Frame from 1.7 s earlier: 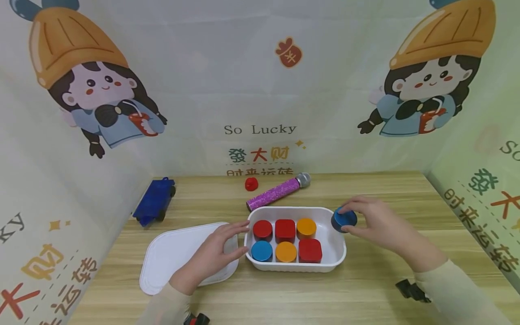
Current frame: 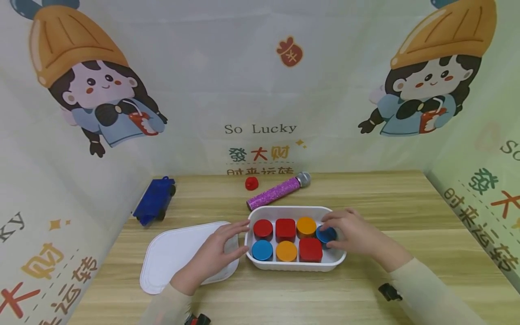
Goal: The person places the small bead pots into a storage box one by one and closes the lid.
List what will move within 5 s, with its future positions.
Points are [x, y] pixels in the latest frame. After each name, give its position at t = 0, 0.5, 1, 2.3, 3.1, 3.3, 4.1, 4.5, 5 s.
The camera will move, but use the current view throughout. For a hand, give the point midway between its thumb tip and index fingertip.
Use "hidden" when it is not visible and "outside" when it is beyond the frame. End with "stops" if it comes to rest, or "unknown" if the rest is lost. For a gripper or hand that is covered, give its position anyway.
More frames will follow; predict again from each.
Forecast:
white storage box lid: [188, 255] [188, 255] [188, 255] [190, 257] [180, 248] [180, 240] [251, 217] [276, 223] [286, 229]
left hand: [245, 232] [245, 232] [224, 231] [153, 251] [144, 228] [140, 222] [198, 209] [222, 211] [231, 214]
right hand: [313, 232] [327, 233] [328, 234] [327, 234] [327, 234] [327, 234] [327, 234] [327, 229] [331, 226]

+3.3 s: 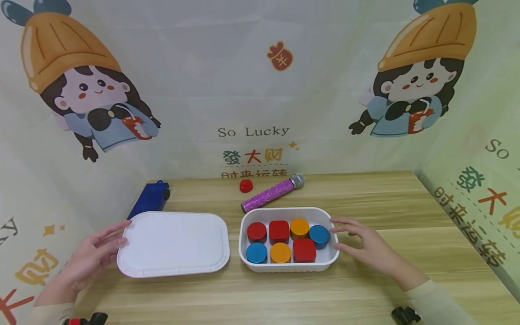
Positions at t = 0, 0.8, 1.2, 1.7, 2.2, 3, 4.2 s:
white storage box lid: [174, 244] [245, 218] [270, 224] [279, 229] [283, 227] [286, 218] [289, 234]
left hand: [134, 226] [192, 212] [216, 213] [225, 216] [223, 219] [229, 219] [237, 226]
right hand: [320, 234] [321, 234] [320, 229] [324, 226] [328, 221] [330, 211] [320, 219]

